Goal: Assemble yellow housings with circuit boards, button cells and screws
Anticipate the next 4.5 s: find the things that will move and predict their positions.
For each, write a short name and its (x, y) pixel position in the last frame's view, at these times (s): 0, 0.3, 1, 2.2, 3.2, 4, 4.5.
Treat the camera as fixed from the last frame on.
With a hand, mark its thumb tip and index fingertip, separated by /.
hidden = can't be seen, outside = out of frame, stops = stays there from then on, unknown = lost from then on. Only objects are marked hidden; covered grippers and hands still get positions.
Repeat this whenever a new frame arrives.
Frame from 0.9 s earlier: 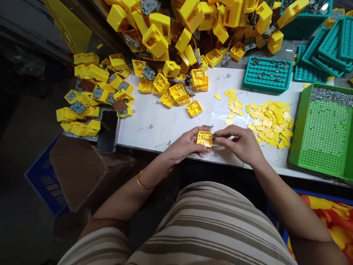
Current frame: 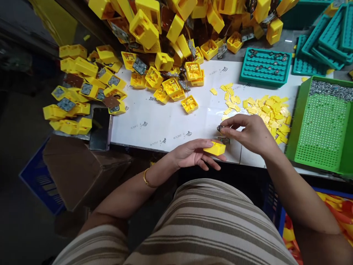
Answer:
yellow plastic housing: (215, 148) (202, 133) (211, 140) (211, 134) (217, 150) (214, 140) (216, 139)
small round metal button cell: (220, 128) (227, 128) (217, 141) (219, 135) (233, 131) (217, 142) (218, 146)
small brown and green circuit board: (224, 140) (212, 129) (215, 124) (211, 120) hidden (217, 128) (220, 127)
left hand: (212, 145)/(223, 147) (204, 130)/(209, 128) (213, 143)/(220, 131) (214, 140)/(216, 123) (214, 151)/(225, 142) (213, 133)/(224, 130) (216, 136)/(225, 130)
right hand: (221, 130)/(221, 129) (227, 129)/(226, 129) (220, 143)/(216, 141) (222, 139)/(220, 135) (232, 134)/(234, 130) (220, 147)/(217, 140) (219, 147)/(216, 147)

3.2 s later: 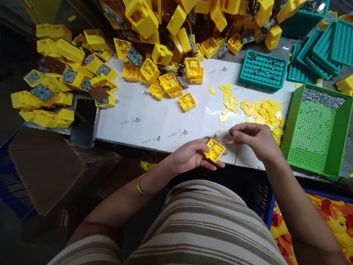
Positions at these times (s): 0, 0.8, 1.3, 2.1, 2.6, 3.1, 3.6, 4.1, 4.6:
yellow plastic housing: (215, 150) (211, 140) (213, 139) (217, 150) (216, 152) (215, 143) (221, 146) (227, 149) (228, 151)
small round metal button cell: (231, 132) (215, 142) (216, 147) (217, 155) (216, 158) (218, 147) (224, 149) (231, 153) (232, 154)
small brown and green circuit board: hidden (215, 128) (218, 127) (225, 137) (228, 138) (228, 138) (220, 160) (225, 166) (228, 167)
left hand: (211, 151)/(223, 143) (211, 133)/(222, 130) (214, 136)/(222, 131) (225, 158)/(226, 141) (223, 153)/(224, 148) (217, 141)/(222, 134) (219, 138)/(225, 135) (226, 155)/(230, 140) (229, 157)/(233, 141)
right hand: (231, 135)/(232, 131) (218, 147)/(214, 141) (216, 147)/(213, 147) (234, 132)/(229, 125) (229, 140)/(227, 135) (229, 147)/(231, 144) (227, 160)/(221, 158) (234, 168)/(225, 159) (240, 171)/(230, 160)

